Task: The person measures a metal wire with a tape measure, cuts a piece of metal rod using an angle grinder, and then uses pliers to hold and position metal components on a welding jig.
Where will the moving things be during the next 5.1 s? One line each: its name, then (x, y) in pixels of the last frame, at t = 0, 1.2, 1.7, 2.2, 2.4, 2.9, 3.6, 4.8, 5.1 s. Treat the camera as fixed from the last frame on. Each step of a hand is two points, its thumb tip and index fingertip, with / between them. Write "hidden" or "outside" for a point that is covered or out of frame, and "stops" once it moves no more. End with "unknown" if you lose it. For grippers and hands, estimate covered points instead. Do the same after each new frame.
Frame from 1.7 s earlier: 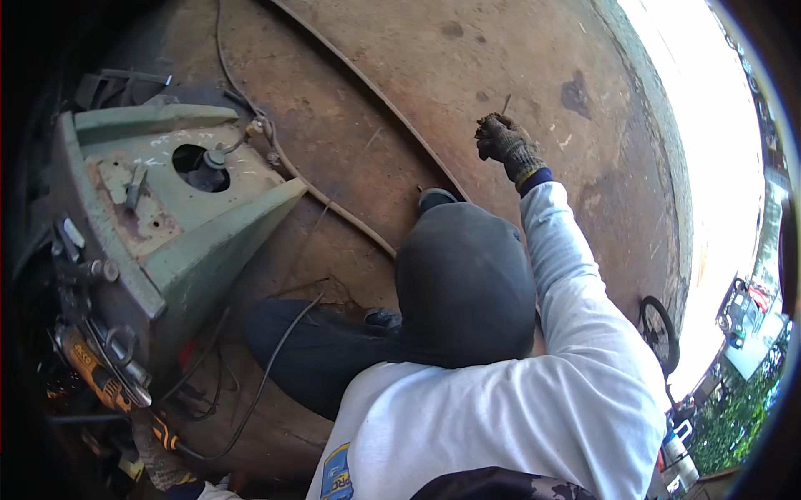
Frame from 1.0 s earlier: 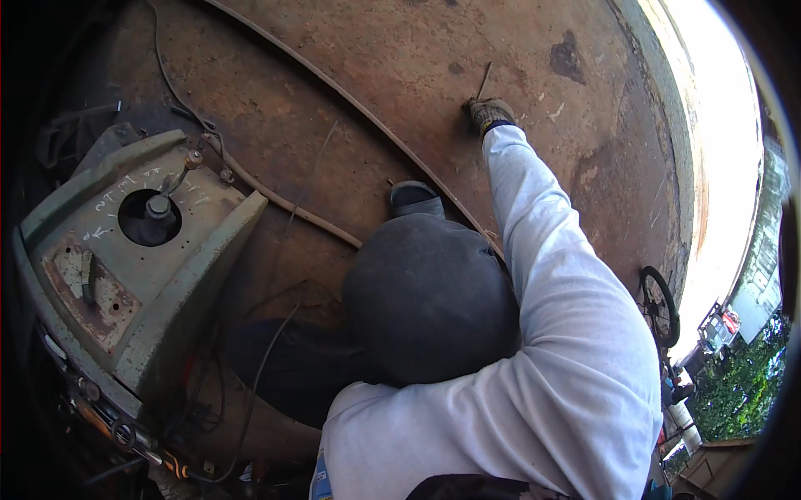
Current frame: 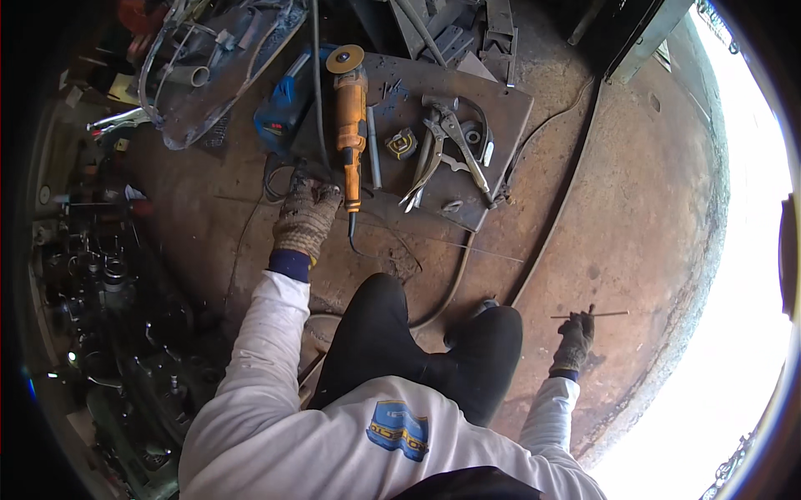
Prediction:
thin metal rod: (589, 315) (138, 178) (104, 124) (218, 46) hidden hidden hidden hidden hidden
short metal pipe: (373, 147) (373, 147) (396, 146) (390, 131) (382, 80) (359, 28) outside stops
left hand: (340, 195)/(325, 185) (204, 257)/(207, 253) (176, 205)/(181, 197) (291, 109)/(302, 115) (310, 55)/(324, 64) (326, 54)/(334, 55) (321, 48)/(328, 43) (279, 73)/(289, 47) (283, 78)/(287, 45)
right hand: (573, 315)/(580, 309) (388, 164)/(405, 154) (409, 179)/(426, 178) (392, 232)/(426, 185) (394, 185)/(426, 137) (388, 97)/(399, 81) (340, 48)/(358, 40) (351, 37)/(373, 25) (354, 38)/(373, 21)

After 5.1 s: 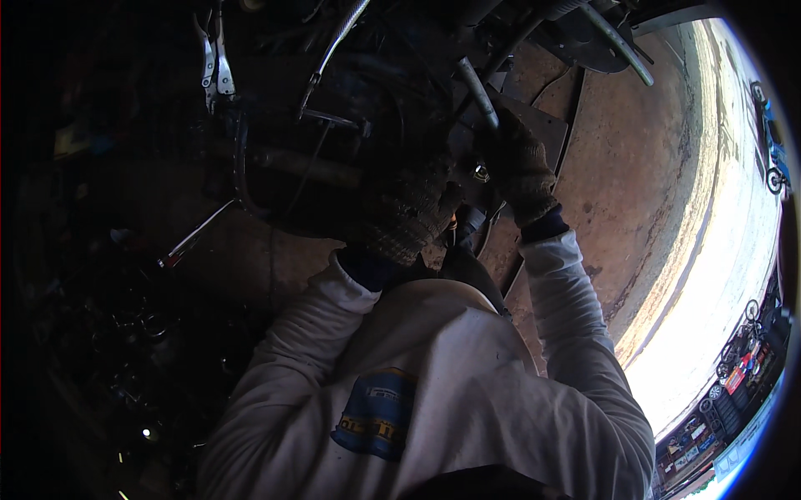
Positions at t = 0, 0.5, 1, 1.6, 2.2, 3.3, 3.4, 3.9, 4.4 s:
thin metal rod: hidden hidden hidden hidden hidden (432, 98) (430, 97) (423, 93) (416, 90)
short metal pipe: (481, 96) (475, 96) (479, 93) (483, 92) (531, 169) (476, 129) (477, 130) (476, 122) (471, 124)
left hand: (459, 194)/(451, 159) (453, 194)/(449, 166) (446, 199)/(451, 181) (454, 131)/(458, 112) (452, 126)/(451, 104) (432, 104)/(458, 93) (432, 105)/(457, 92) (447, 114)/(450, 96) (426, 223)/(439, 190)
right hand: (483, 133)/(490, 110) (479, 132)/(490, 104) (480, 132)/(494, 103) (477, 132)/(488, 111) (537, 196)/(540, 171) (496, 160)/(495, 139) (494, 161)/(493, 142) (493, 162)/(488, 128) (483, 160)/(480, 129)

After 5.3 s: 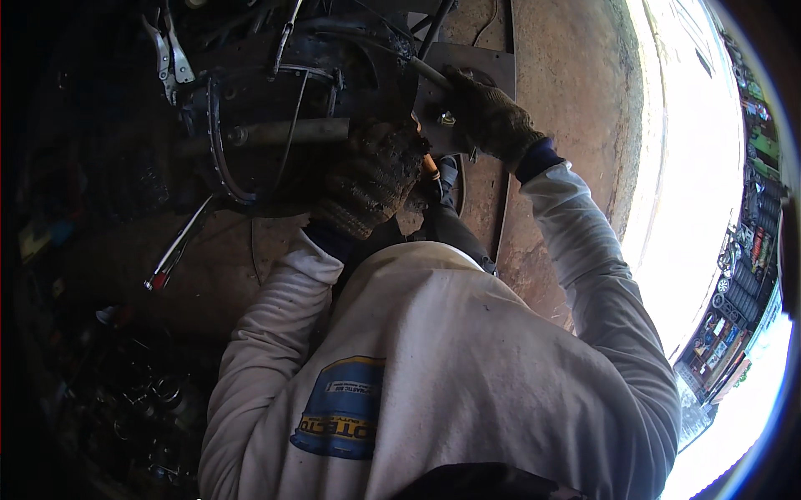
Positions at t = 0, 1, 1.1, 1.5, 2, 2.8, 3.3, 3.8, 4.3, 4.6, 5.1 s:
short metal pipe: (436, 76) hidden hidden hidden (426, 116) (400, 97) (413, 95) (407, 95) (402, 100) (402, 99) (398, 107)
right hand: (448, 100)/(439, 79) (438, 120)/(426, 98) (440, 122)/(428, 101) (430, 142)/(423, 117) (429, 145)/(422, 127) (446, 148)/(422, 137) (459, 148)/(437, 138) (436, 149)/(410, 143) (423, 156)/(399, 138) (431, 153)/(406, 138) (411, 161)/(393, 143)

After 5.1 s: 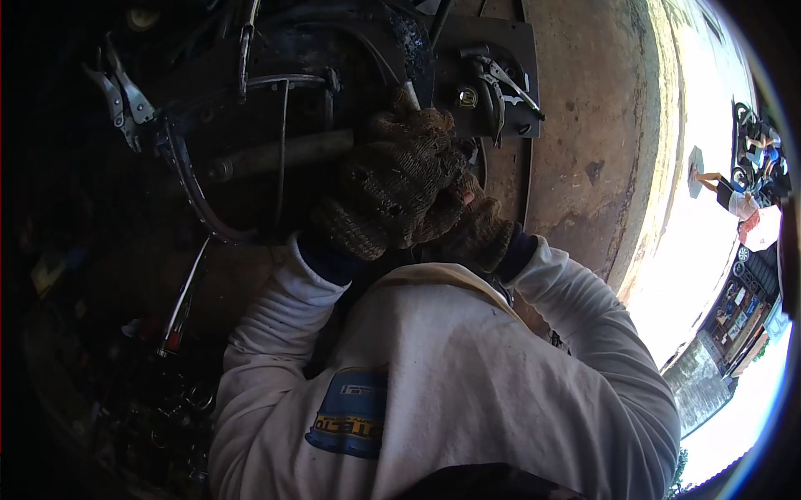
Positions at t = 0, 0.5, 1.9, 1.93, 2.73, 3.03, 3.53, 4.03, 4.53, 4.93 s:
thin metal rod: (372, 45) (368, 43) (370, 43) (370, 43) (371, 49) (372, 49) (392, 52) (401, 51) (369, 25) outside
short metal pipe: (411, 99) (406, 101) (401, 119) (402, 119) (398, 125) (399, 123) (446, 157) (469, 211) (351, 255) (325, 279)
right hand: (433, 162)/(409, 142) (424, 165)/(401, 154) (407, 197)/(383, 184) (407, 198)/(383, 185) (392, 202)/(370, 187) (397, 199)/(374, 183) (447, 208)/(426, 185) (471, 187)/(462, 140) (411, 97)/(403, 79) (429, 85)/(428, 57)

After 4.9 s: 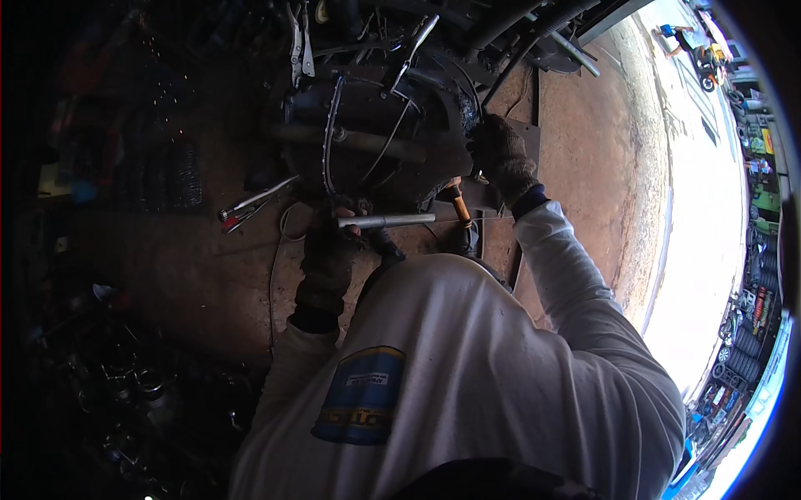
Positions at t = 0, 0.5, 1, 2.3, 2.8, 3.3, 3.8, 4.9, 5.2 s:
thin metal rod: (466, 80) (416, 125) (381, 279) (156, 235) (221, 247) (242, 225) (205, 123) (302, 148) (305, 148)
short metal pipe: (387, 220) (400, 242) (344, 316) (414, 118) (408, 152) hidden hidden hidden hidden
left hand: (351, 222)/(347, 210) (389, 193)/(385, 161) (369, 262)/(370, 219) (161, 284)/(171, 257) (220, 246)/(230, 224) (202, 218)/(195, 186) (219, 134)/(225, 128) (304, 148)/(313, 142) (305, 152)/(315, 146)
right hand: (470, 142)/(472, 126) (441, 218)/(438, 184) (394, 302)/(398, 261) (436, 135)/(466, 110) (307, 285)/(292, 241) (325, 212)/(306, 177) (310, 105)/(329, 47) (386, 308)/(388, 307) (386, 308)/(387, 310)

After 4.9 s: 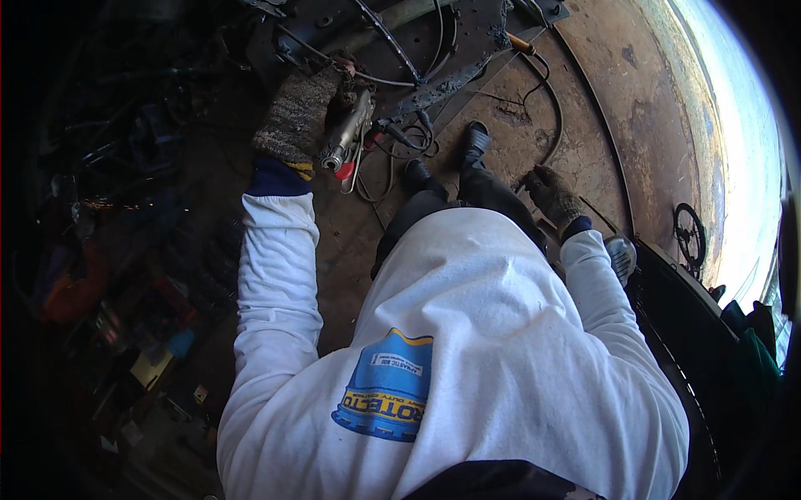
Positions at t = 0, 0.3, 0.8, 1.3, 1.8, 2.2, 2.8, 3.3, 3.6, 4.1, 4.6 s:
left hand: (343, 73)/(345, 65) (348, 76)/(351, 67) (352, 65)/(356, 65) (347, 76)/(350, 68) (352, 79)/(356, 73) (349, 75)/(356, 70) (352, 72)/(356, 68) (350, 74)/(354, 69) (342, 90)/(352, 69) (344, 92)/(352, 69) (353, 78)/(357, 73)

